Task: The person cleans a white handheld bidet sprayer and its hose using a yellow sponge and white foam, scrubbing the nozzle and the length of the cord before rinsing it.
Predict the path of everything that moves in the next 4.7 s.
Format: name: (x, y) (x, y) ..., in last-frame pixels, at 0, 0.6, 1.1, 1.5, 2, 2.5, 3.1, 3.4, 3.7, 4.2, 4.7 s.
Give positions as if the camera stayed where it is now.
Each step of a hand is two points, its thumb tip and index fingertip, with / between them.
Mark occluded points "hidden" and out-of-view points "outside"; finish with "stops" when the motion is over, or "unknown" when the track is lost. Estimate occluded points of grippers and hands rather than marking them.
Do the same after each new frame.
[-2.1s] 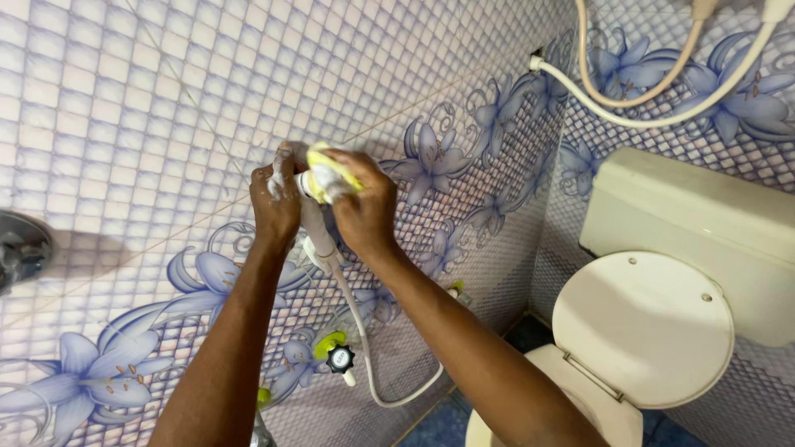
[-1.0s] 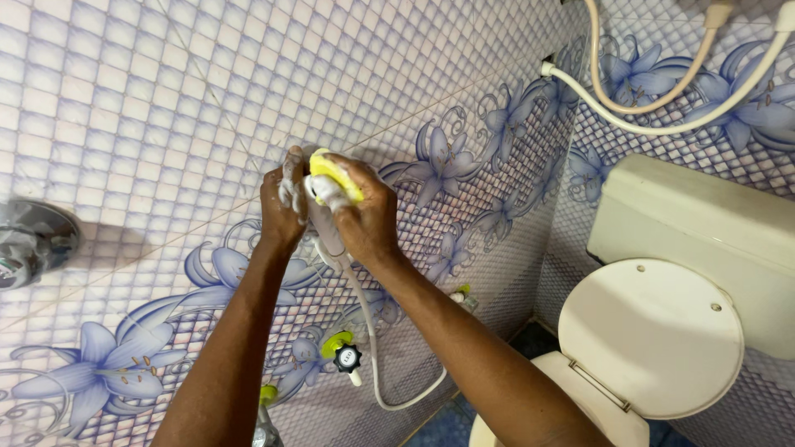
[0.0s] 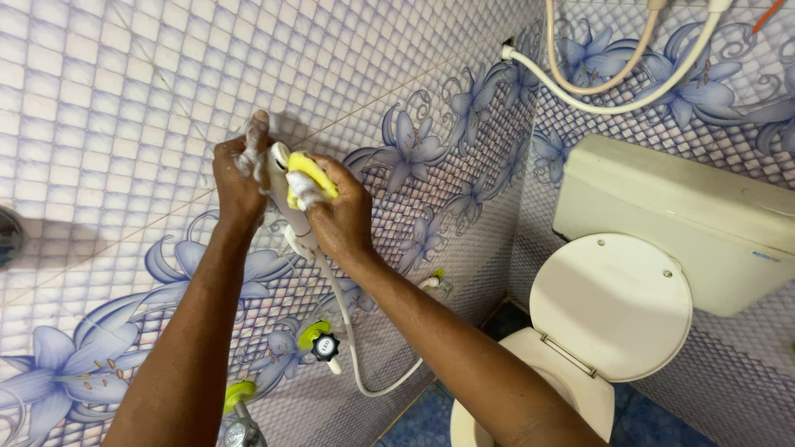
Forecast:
yellow sponge: (308, 178) (318, 174) (337, 143) (296, 163) (284, 141) (271, 166) (308, 151) (324, 199) (315, 194) (313, 198) (310, 177)
white handheld bidet sprayer with hose: (284, 189) (286, 167) (304, 173) (300, 194) (296, 190) (294, 199) (300, 186) (296, 189) stops
left hand: (262, 118)/(285, 154) (276, 134)/(286, 137) (311, 141)/(305, 140) (279, 137)/(298, 138) (280, 140)/(301, 143) (277, 146)/(295, 146) (278, 138)/(306, 136) (285, 136)/(318, 140) (281, 133)/(314, 137) stops
right hand: (309, 194)/(306, 160) (304, 188)/(301, 158) (334, 149)/(329, 118) (311, 179)/(286, 145) (290, 144)/(275, 134) (285, 146)/(270, 130) (322, 164)/(306, 133) (329, 199)/(323, 175) (324, 205)/(310, 167) (323, 215)/(307, 183) (320, 207)/(304, 178)

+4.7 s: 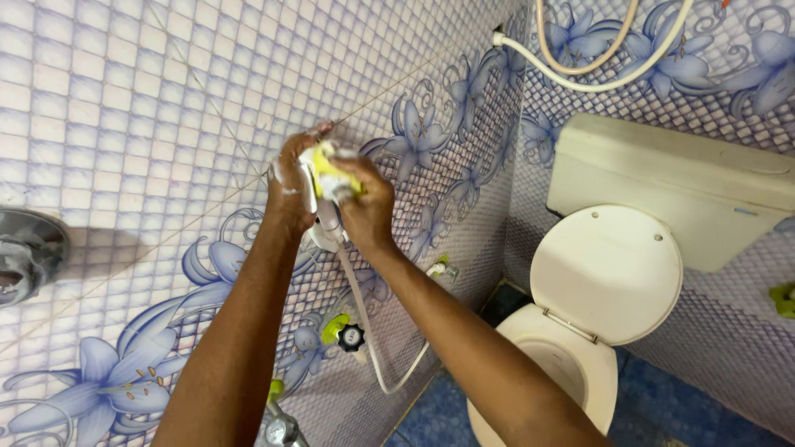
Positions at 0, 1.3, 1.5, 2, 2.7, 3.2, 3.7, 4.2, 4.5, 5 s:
yellow sponge: (333, 174) (353, 182) (347, 206) (395, 178) (334, 135) (329, 179) (328, 167) (335, 167) (333, 135) (327, 182)
white handheld bidet sprayer with hose: (317, 189) (331, 178) (327, 169) (336, 181) (330, 178) (331, 161) (332, 168) (335, 158) (336, 164) (330, 161)
left hand: (305, 133)/(332, 131) (326, 121)/(336, 123) (326, 114)/(330, 135) (321, 122)/(331, 142) (302, 133)/(317, 108) (308, 136)/(323, 115) (306, 138)/(330, 130) (309, 123)/(336, 115) (305, 132)/(331, 122) (301, 126)/(329, 124)
right hand: (343, 203)/(328, 175) (355, 206)/(343, 175) (353, 214)/(342, 190) (389, 179)/(386, 153) (343, 172)/(328, 134) (345, 202)/(321, 173) (352, 192)/(326, 166) (345, 159)/(323, 128) (337, 163)/(326, 137) (331, 208)/(319, 177)

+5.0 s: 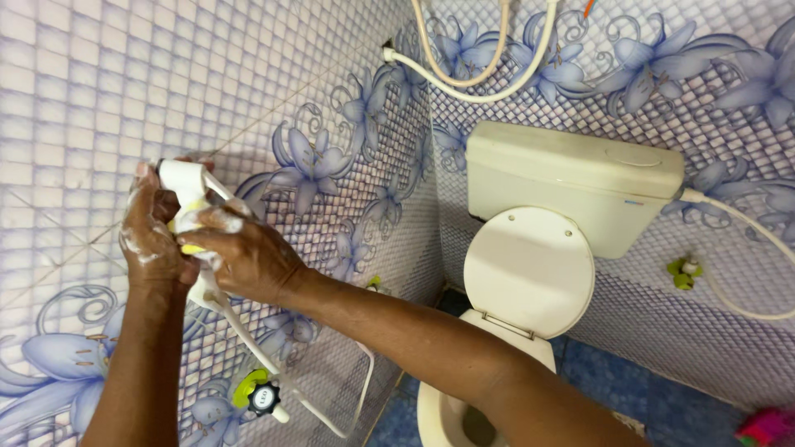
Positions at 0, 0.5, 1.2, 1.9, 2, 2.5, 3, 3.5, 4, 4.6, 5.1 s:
yellow sponge: (191, 227) (224, 250) (200, 249) (251, 234) (237, 236) (166, 235) (180, 172) (170, 235) (158, 191) (169, 212) (183, 186)
white handheld bidet sprayer with hose: (190, 204) (184, 207) (164, 217) (178, 215) (181, 216) (175, 216) (195, 216) (181, 215) (184, 217) (179, 203) (192, 216)
left hand: (141, 170)/(181, 162) (133, 170)/(179, 162) (114, 168)/(166, 176) (142, 167)/(186, 163) (143, 166)/(187, 160) (138, 163)/(185, 163) (134, 153)/(193, 173) (128, 148)/(182, 161) (131, 144)/(176, 152) (147, 147)/(180, 148) (153, 150)/(180, 149)
right hand: (202, 255)/(177, 224) (209, 267)/(209, 230) (199, 258)/(194, 217) (240, 237)/(242, 200) (238, 226)/(238, 198) (198, 238)/(154, 218) (198, 220)/(164, 193) (198, 238)/(159, 211) (193, 218)/(156, 203) (192, 223)/(154, 198) (191, 220)/(162, 193)

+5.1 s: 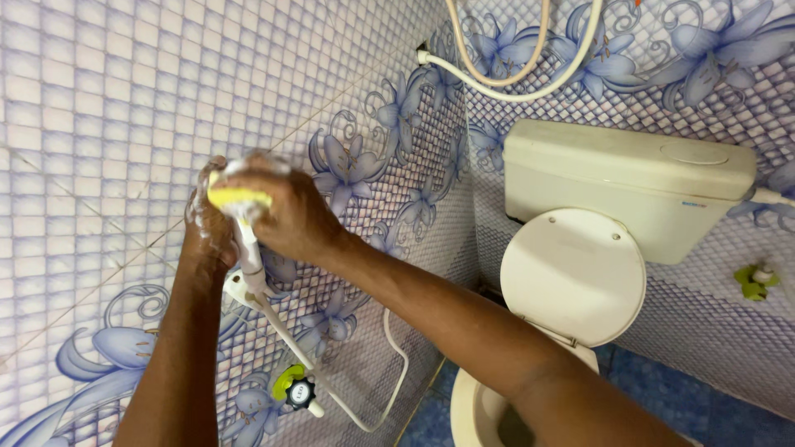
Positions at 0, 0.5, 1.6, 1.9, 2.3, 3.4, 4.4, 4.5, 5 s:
yellow sponge: (236, 194) (242, 224) (278, 239) (282, 229) (287, 231) (272, 242) (259, 221) (259, 225) (268, 226)
white handheld bidet sprayer with hose: (244, 221) (244, 209) (243, 208) (244, 204) (244, 207) (252, 205) (245, 200) (246, 202) (255, 205)
left hand: (210, 162)/(233, 160) (213, 161)/(235, 160) (218, 153)/(246, 169) (217, 150)/(249, 168) (211, 148)/(253, 167) (247, 161)/(242, 170) (245, 163)/(237, 165) (248, 163)/(236, 166) (258, 176)/(247, 169)
right hand: (242, 224)/(218, 200) (245, 217)/(224, 198) (272, 252)/(263, 204) (270, 235)/(266, 196) (289, 224)/(274, 204) (272, 251)/(279, 222) (263, 225)/(281, 192) (257, 227)/(271, 194) (266, 226)/(277, 200)

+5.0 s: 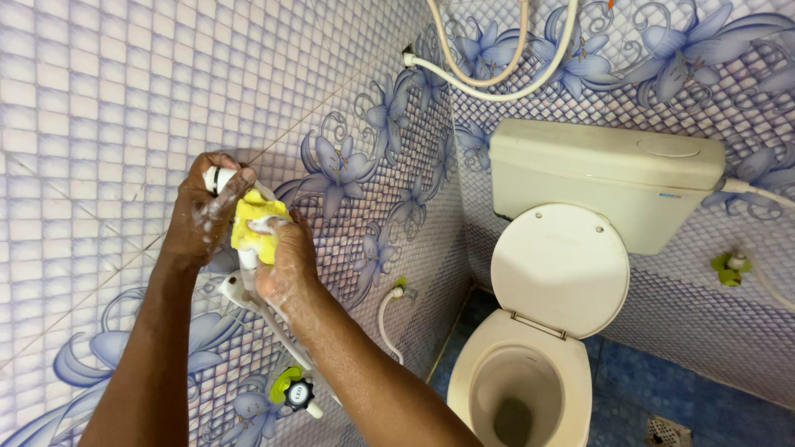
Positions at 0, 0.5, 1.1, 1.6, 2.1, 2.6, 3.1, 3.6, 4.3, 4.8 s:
yellow sponge: (260, 226) (256, 227) (257, 229) (259, 231) (258, 242) (272, 243) (272, 249) (321, 190) (280, 241) (237, 238)
white handheld bidet sprayer with hose: (247, 205) (243, 203) (243, 205) (243, 207) (241, 207) (242, 213) (245, 213) (244, 212) (233, 219) (221, 221)
left hand: (250, 176)/(237, 170) (244, 174)/(232, 171) (247, 177)/(235, 175) (243, 171)/(233, 171) (242, 173)/(236, 175) (242, 173)/(239, 175) (240, 171)/(240, 172) (237, 166)/(247, 175) (201, 154)/(235, 158) (193, 190)/(235, 186)
right hand: (258, 226)/(268, 201) (261, 227)/(283, 199) (259, 230)/(273, 202) (267, 232)/(273, 206) (272, 242)/(265, 209) (286, 211)/(268, 212) (289, 225)/(269, 215) (314, 185)/(307, 166) (273, 238)/(271, 221) (221, 243)/(242, 209)

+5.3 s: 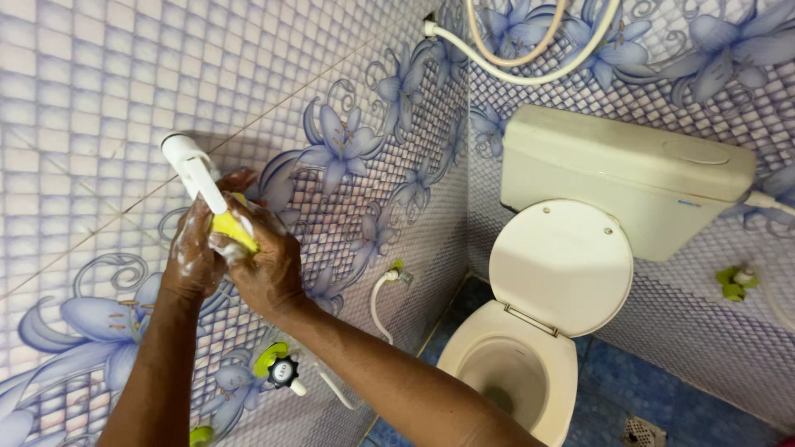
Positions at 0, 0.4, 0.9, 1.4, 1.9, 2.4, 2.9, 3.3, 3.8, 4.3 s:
yellow sponge: (234, 226) (241, 238) (244, 226) (252, 205) (237, 178) (249, 197) (269, 141) (256, 171) (259, 190) (258, 159)
white handheld bidet sprayer with hose: (199, 178) (216, 183) (238, 170) (260, 165) (277, 161) (278, 157) (280, 176) (272, 165) (272, 160) (258, 169)
left hand: (201, 191)/(243, 179) (200, 205)/(235, 199) (218, 204)/(247, 190) (242, 210)/(261, 188) (268, 229)/(277, 199) (271, 233)/(275, 205) (277, 235)/(282, 202) (272, 233)/(275, 192) (239, 217)/(270, 193) (169, 186)/(268, 183)
right hand: (216, 232)/(232, 196) (236, 242)/(242, 212) (242, 231)/(240, 204) (269, 233)/(247, 195) (241, 225)/(235, 166) (268, 202)/(252, 177) (270, 183)/(260, 157) (274, 197)/(252, 172) (291, 209)/(256, 184) (277, 209)/(249, 178)

